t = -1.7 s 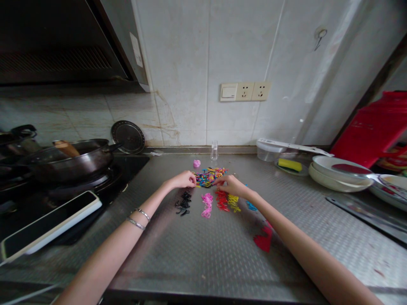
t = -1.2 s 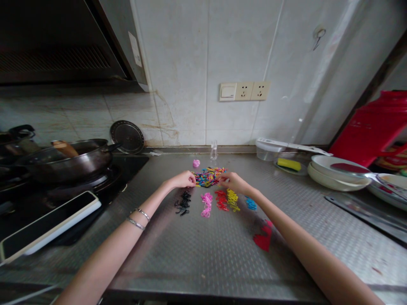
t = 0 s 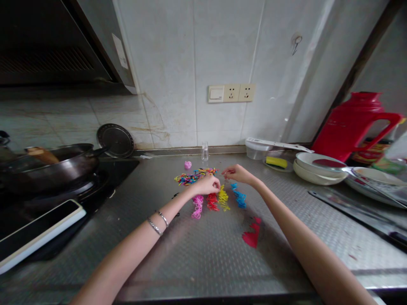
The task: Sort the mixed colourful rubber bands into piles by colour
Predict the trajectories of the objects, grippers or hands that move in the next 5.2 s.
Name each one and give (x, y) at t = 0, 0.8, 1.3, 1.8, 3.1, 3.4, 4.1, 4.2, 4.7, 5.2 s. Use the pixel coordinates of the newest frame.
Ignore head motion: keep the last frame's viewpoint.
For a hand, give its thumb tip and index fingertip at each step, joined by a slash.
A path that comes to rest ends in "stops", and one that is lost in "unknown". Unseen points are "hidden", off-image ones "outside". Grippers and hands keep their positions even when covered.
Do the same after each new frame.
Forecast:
black rubber band: hidden hidden hidden hidden (196, 190) (196, 190) (186, 185) (181, 186) (172, 194) hidden
left hand: (218, 192)/(219, 192) (175, 169)/(175, 172) (176, 171)/(177, 173) (177, 171)/(177, 174) (198, 191)/(194, 190) (198, 191)/(195, 190) (186, 185)/(186, 186) (181, 188)/(181, 188) (172, 192)/(172, 193) (172, 184)/(171, 185)
right hand: (228, 177)/(222, 175) (220, 181)/(216, 179) (217, 183)/(210, 182) (226, 177)/(221, 177) (232, 178)/(229, 179) (230, 179)/(228, 180) (229, 178)/(227, 180) (228, 178)/(225, 180) (207, 186)/(201, 188) (203, 188)/(199, 189)

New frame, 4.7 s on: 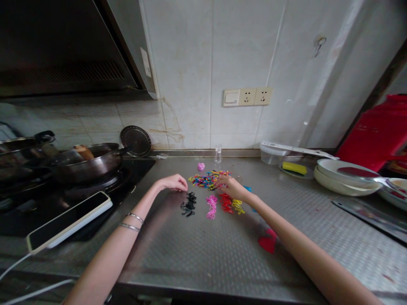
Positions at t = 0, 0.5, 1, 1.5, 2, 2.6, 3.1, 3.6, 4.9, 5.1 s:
black rubber band: hidden (214, 188) (216, 185) (213, 184) (189, 200) hidden hidden hidden hidden hidden
blue rubber band: hidden hidden hidden hidden hidden hidden (197, 179) (206, 183) (235, 170) (242, 176)
left hand: (187, 191)/(187, 192) (187, 183)/(186, 185) (187, 183)/(185, 185) (185, 183)/(185, 185) (193, 186)/(193, 186) (196, 185)/(194, 187) (199, 179)/(198, 181) (206, 181)/(205, 183) (230, 191)/(230, 192) (234, 191)/(233, 191)
right hand: (221, 188)/(215, 189) (217, 189)/(212, 190) (218, 185)/(213, 182) (215, 185)/(210, 179) (194, 199)/(184, 189) (225, 169)/(220, 164) (226, 173)/(223, 171) (210, 188)/(204, 183) (237, 172)/(237, 173) (244, 178)/(244, 179)

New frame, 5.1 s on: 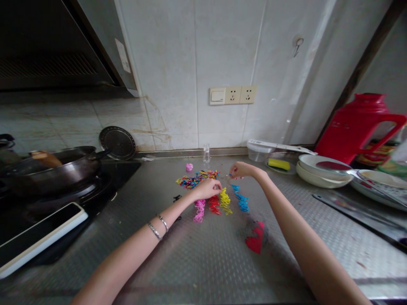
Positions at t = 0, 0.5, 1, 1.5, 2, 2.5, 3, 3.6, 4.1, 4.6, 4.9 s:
blue rubber band: (230, 175) (236, 185) hidden hidden hidden hidden hidden hidden hidden hidden hidden
blue rubber band: hidden hidden hidden (194, 188) (215, 179) (224, 176) (232, 184) hidden hidden hidden hidden
left hand: (222, 191)/(221, 191) (195, 178)/(195, 179) (194, 191)/(194, 190) (194, 190)/(194, 191) (214, 179)/(215, 180) (223, 176)/(224, 176) (231, 182)/(231, 182) (216, 178)/(216, 178) (201, 178)/(200, 178) (203, 187)/(202, 188) (203, 192)/(202, 192)
right hand: (232, 177)/(232, 178) (239, 188)/(238, 185) (227, 181)/(223, 181) (227, 179)/(223, 181) (235, 172)/(231, 172) (230, 179)/(226, 178) (241, 174)/(238, 174) (240, 187)/(237, 185) (239, 186)/(238, 185) (229, 185)/(228, 187) (226, 189)/(223, 190)

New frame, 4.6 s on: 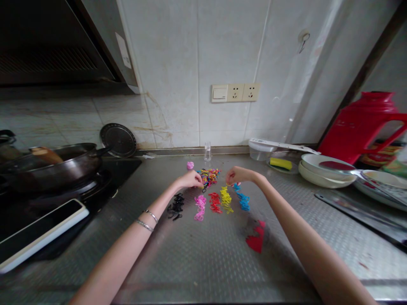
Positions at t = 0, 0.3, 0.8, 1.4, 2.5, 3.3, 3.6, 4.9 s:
left hand: (204, 186)/(202, 186) (204, 190)/(203, 191) (201, 188)/(201, 189) (198, 188)/(199, 189) (176, 180)/(176, 183) (177, 180)/(176, 179) (180, 181)/(180, 181) (174, 179)/(174, 180)
right hand: (230, 184)/(229, 186) (227, 188)/(223, 189) (228, 184)/(225, 186) (225, 181)/(222, 183) (218, 180)/(217, 181) (220, 181)/(219, 185) stops

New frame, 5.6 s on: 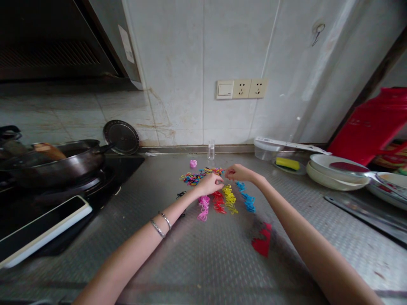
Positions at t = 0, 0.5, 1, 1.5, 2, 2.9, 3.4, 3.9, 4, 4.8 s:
pink rubber band: hidden hidden (218, 179) (219, 174) (206, 186) hidden hidden hidden hidden hidden
yellow rubber band: hidden hidden hidden hidden hidden (203, 183) (207, 182) (227, 187) hidden hidden
left hand: (223, 185)/(225, 185) (184, 165)/(187, 164) (179, 169)/(182, 167) (179, 169)/(181, 167) (182, 168)/(184, 166) (200, 186)/(203, 187) (205, 184)/(207, 185) (226, 188)/(226, 188) (219, 183)/(219, 185) (194, 181)/(194, 182)
right hand: (230, 177)/(227, 179) (225, 181)/(220, 181) (222, 180)/(219, 183) (221, 176)/(219, 177) (209, 189)/(206, 192) (218, 179)/(215, 182) (223, 175)/(220, 176) (226, 179)/(220, 179) (225, 179)/(218, 179) (234, 186)/(227, 186)

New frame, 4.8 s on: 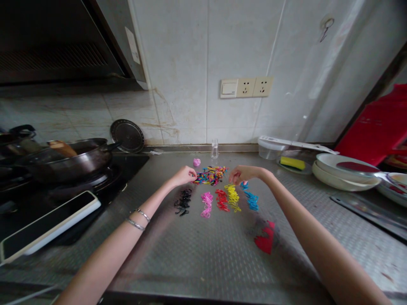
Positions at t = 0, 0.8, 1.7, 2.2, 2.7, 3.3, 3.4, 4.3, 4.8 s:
blue rubber band: hidden (199, 180) (197, 177) (227, 174) (245, 180) hidden hidden hidden hidden
pink rubber band: hidden hidden hidden hidden hidden hidden hidden (209, 182) (208, 196)
left hand: (197, 179)/(197, 179) (200, 180)/(199, 180) (197, 176)/(197, 176) (225, 174)/(226, 174) (244, 178)/(243, 177) (181, 165)/(181, 169) stops
right hand: (238, 185)/(230, 184) (234, 180)/(230, 180) (235, 180)/(231, 180) (246, 168)/(241, 169) (249, 168)/(244, 169) (227, 177)/(221, 178) (225, 179)/(219, 181) (215, 186)/(209, 189) (213, 197)/(207, 199)

